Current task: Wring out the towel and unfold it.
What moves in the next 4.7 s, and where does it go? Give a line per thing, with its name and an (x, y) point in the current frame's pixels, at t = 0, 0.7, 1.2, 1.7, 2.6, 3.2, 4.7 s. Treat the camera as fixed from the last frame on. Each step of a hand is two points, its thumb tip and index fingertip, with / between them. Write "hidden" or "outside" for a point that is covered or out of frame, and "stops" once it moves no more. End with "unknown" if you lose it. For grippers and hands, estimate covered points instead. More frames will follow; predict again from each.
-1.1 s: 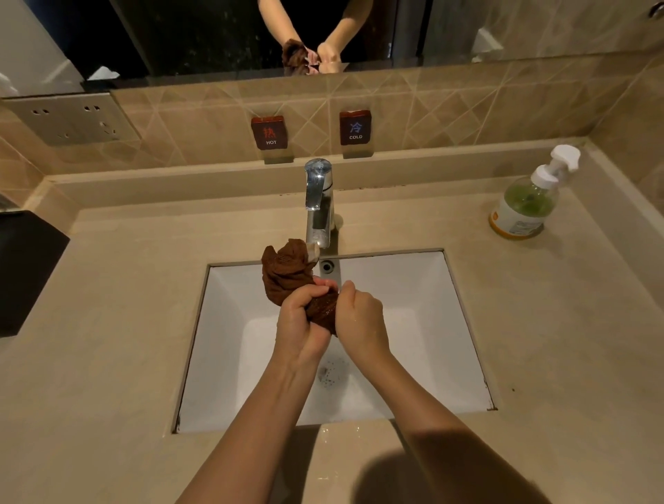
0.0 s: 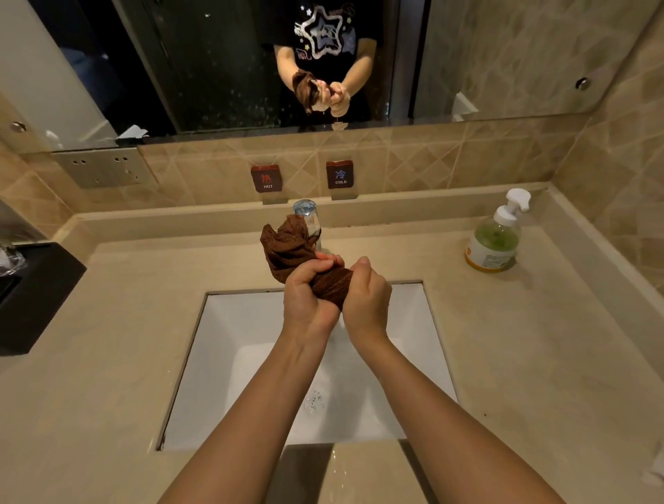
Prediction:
brown towel: (305, 260) (318, 305) (318, 300) (302, 264) (433, 237) (466, 204) (577, 196)
left hand: (336, 263)/(330, 257) (341, 300)/(339, 299) (321, 279)/(324, 275) (263, 202)/(282, 202) (392, 99)/(408, 124) (401, 129)/(410, 129) (506, 73)/(502, 54)
right hand: (365, 256)/(346, 284) (357, 295)/(342, 304) (333, 258)/(327, 261) (360, 257)/(347, 255) (448, 139)/(427, 150) (659, 70)/(614, 111) outside

